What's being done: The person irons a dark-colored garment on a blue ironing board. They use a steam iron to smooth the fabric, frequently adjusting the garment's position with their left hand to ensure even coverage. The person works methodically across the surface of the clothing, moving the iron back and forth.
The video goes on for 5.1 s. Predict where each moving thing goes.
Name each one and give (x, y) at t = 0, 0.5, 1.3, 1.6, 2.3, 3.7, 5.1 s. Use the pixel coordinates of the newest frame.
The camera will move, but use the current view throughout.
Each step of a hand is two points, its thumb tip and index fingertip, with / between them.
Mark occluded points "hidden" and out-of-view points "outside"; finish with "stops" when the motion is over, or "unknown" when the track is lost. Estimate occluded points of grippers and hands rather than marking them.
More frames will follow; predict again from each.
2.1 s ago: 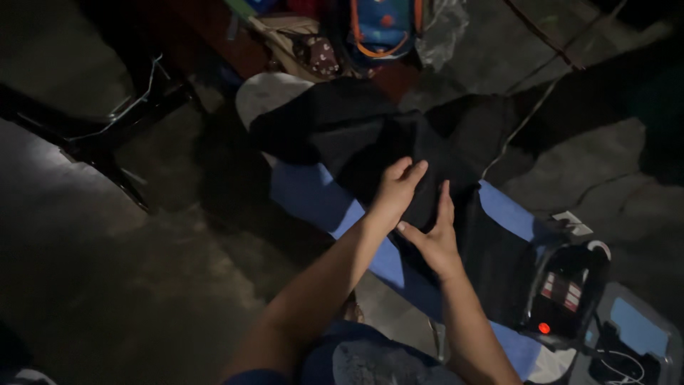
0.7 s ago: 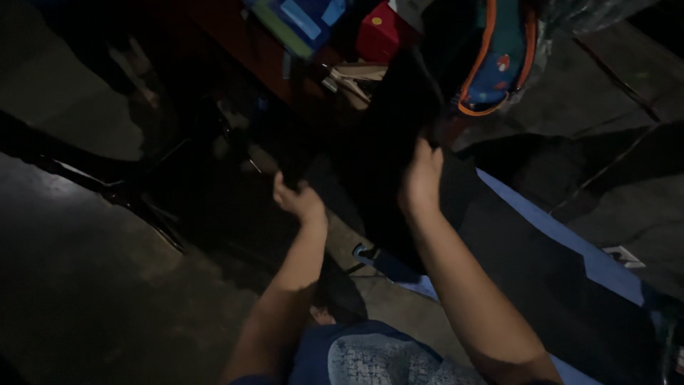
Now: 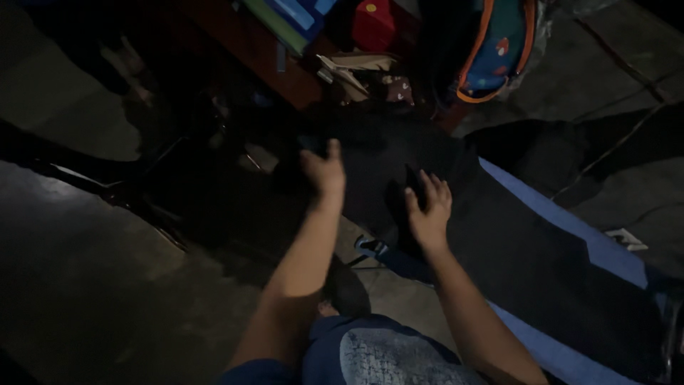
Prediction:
black trousers: (476, 219) (471, 227) (432, 247) stops
black and chrome clothes iron: (675, 332) (675, 332) (675, 332) (675, 332) outside outside (633, 369)
left hand: (332, 145)/(300, 149) (402, 183)/(391, 164) (511, 313)/(513, 294) (553, 335)/(554, 316) (635, 338)/(630, 332) (643, 384)/(658, 363) (579, 309)/(578, 283)
right hand: (408, 191)/(421, 170) (408, 198)/(417, 176) (510, 324)/(533, 303) outside outside outside (652, 366)/(670, 358)

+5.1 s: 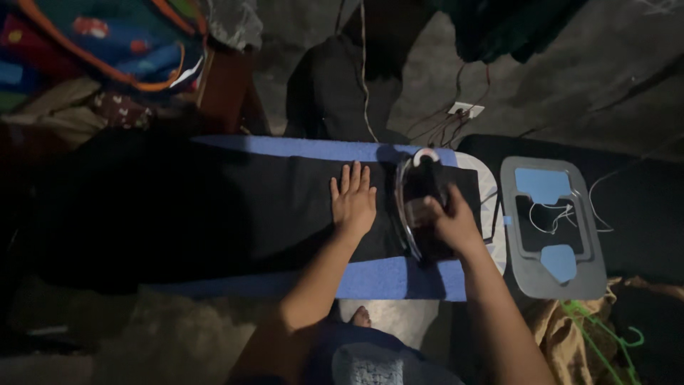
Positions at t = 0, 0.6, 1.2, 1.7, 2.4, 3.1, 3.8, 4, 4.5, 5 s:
black and chrome clothes iron: (424, 209) (469, 191) (423, 200) (426, 240) (421, 262) (425, 236) (479, 253) (486, 270) (487, 235) (451, 219)
left hand: (375, 189)/(366, 168) (373, 197)/(363, 176) (335, 198)/(322, 185) (318, 203)/(308, 190) (317, 197)/(312, 185) (384, 215)/(382, 199) (416, 232)/(414, 209) (416, 232)/(416, 210) (415, 227)/(414, 207) (380, 221)/(376, 200)
right hand: (428, 199)/(442, 182) (471, 189)/(473, 176) (435, 199)/(416, 175) (450, 239)/(418, 222) (417, 260)/(418, 249) (424, 216)/(431, 210) (479, 235)/(483, 239) (484, 258)/(482, 257) (484, 215)/(489, 223) (448, 195)/(451, 198)

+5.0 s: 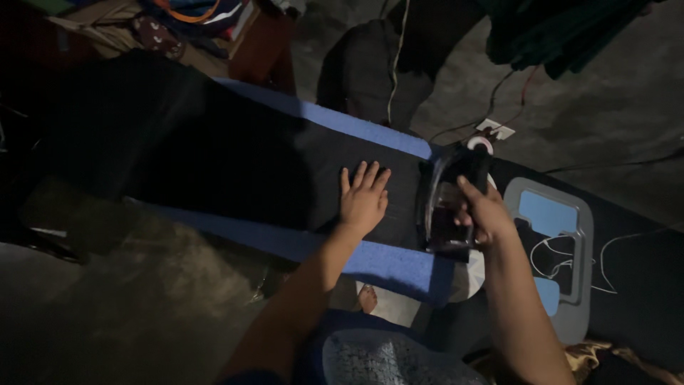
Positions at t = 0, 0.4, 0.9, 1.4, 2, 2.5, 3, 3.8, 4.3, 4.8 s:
black and chrome clothes iron: (456, 200) (410, 198) (385, 199) (365, 201) (371, 236) (383, 228) (325, 233) (401, 214) (414, 258) (368, 215)
left hand: (385, 192)/(387, 171) (360, 185)/(360, 164) (344, 182)/(343, 158) (313, 179)/(311, 160) (268, 171)/(267, 157) (261, 165)/(261, 154) (263, 161)/(262, 150) (337, 188)/(338, 171) (335, 196)/(339, 180) (312, 188)/(312, 175)
right hand: (460, 180)/(462, 186) (409, 181)/(412, 186) (380, 187)/(385, 192) (358, 191)/(365, 195) (391, 250)/(380, 240) (401, 243)/(391, 231) (322, 240)/(321, 230) (400, 198)/(406, 205) (418, 248)/(423, 248) (368, 200)/(376, 207)

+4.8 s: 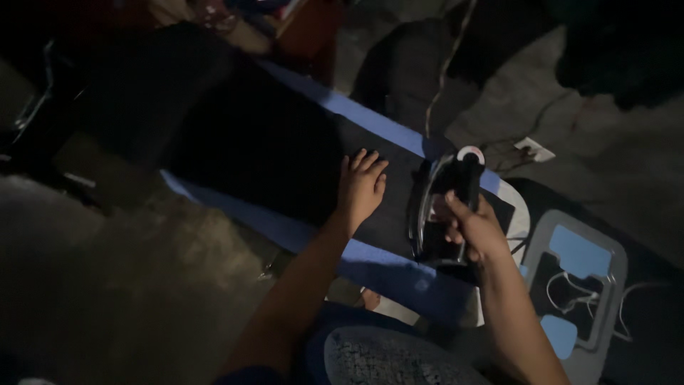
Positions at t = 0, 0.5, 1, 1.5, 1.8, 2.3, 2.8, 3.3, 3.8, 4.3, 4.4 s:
black trousers: (267, 144) (267, 144) (267, 144) (267, 144) (267, 144) (267, 144) (267, 128) (282, 109) (278, 127) stops
black and chrome clothes iron: (446, 211) (415, 208) (409, 204) (413, 209) (373, 165) (369, 205) (463, 197) (546, 154) (499, 169) (398, 185) (397, 176)
left hand: (384, 176)/(386, 163) (357, 172)/(359, 158) (346, 170)/(350, 156) (338, 168)/(341, 156) (286, 169)/(278, 153) (271, 170)/(238, 175) (369, 189)/(358, 202) (442, 173)/(435, 180) (423, 224)/(421, 232) (347, 151)/(346, 146) (349, 152)/(349, 147)
right hand: (449, 195)/(454, 204) (409, 204)/(412, 201) (414, 213)/(415, 205) (414, 215)/(415, 211) (369, 159)/(372, 155) (372, 216)/(370, 205) (463, 183)/(466, 189) (557, 161)/(570, 147) (509, 172)/(515, 161) (402, 169)/(407, 173) (404, 158)/(408, 162)

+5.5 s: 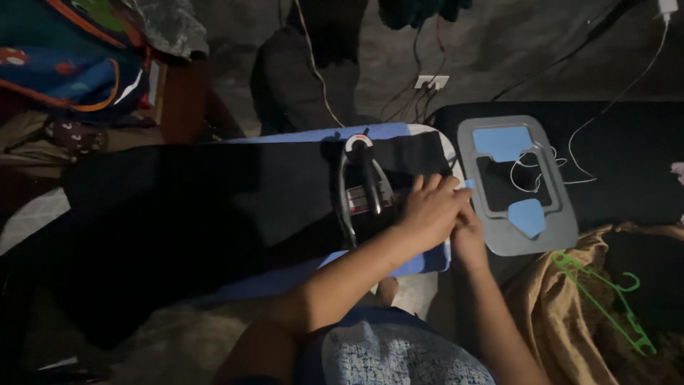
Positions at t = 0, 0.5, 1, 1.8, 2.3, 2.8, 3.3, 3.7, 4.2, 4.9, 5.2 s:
black trousers: (235, 214) (233, 217) (258, 216) (259, 211) (259, 211) (266, 189) (244, 204) stops
black and chrome clothes iron: (363, 192) (363, 192) (363, 192) (376, 203) (468, 231) (466, 221) (438, 176) (428, 172) (400, 153) (412, 154) (350, 157)
left hand: (458, 217)/(470, 194) (456, 192)/(455, 187) (478, 239)/(486, 229) (351, 135)/(350, 128) (402, 149)/(397, 138) (448, 131)/(444, 130) (350, 132)/(338, 141) (349, 129)/(338, 141) (349, 139)/(332, 124) (327, 175)/(306, 161) (286, 194)/(268, 185)
right hand: (451, 217)/(445, 200) (440, 216)/(459, 196) (539, 213)/(540, 194) (369, 194)/(364, 198) (474, 241)/(473, 235) (469, 227)/(469, 216) (435, 162)/(437, 171) (426, 169)/(435, 180) (395, 149)/(402, 153) (411, 146)/(418, 151) (345, 151)/(343, 150)

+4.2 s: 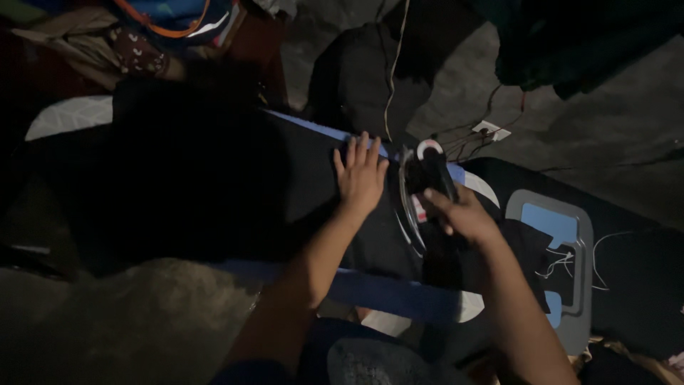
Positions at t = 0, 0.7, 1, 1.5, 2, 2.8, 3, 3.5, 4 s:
black trousers: (262, 190) (262, 190) (262, 190) (262, 190) (244, 167) (249, 153) (247, 150) (258, 166) (258, 166)
black and chrome clothes iron: (431, 200) (443, 206) (380, 184) (427, 253) (388, 220) (318, 199) (298, 201) (340, 226) (362, 235)
left hand: (385, 162)/(374, 140) (348, 188)/(334, 166) (302, 191)/(288, 175) (284, 189)/(276, 177) (255, 206)/(239, 202) (249, 193)/(226, 178) (246, 196)/(225, 181) (250, 198)/(234, 188) (310, 173)/(300, 154)
right hand: (427, 195)/(432, 199) (445, 199)/(449, 205) (377, 178)/(375, 175) (435, 257)/(437, 254) (397, 221)/(394, 218) (322, 201)/(323, 195) (302, 203)/(305, 196) (349, 232)/(346, 224) (358, 222)/(364, 222)

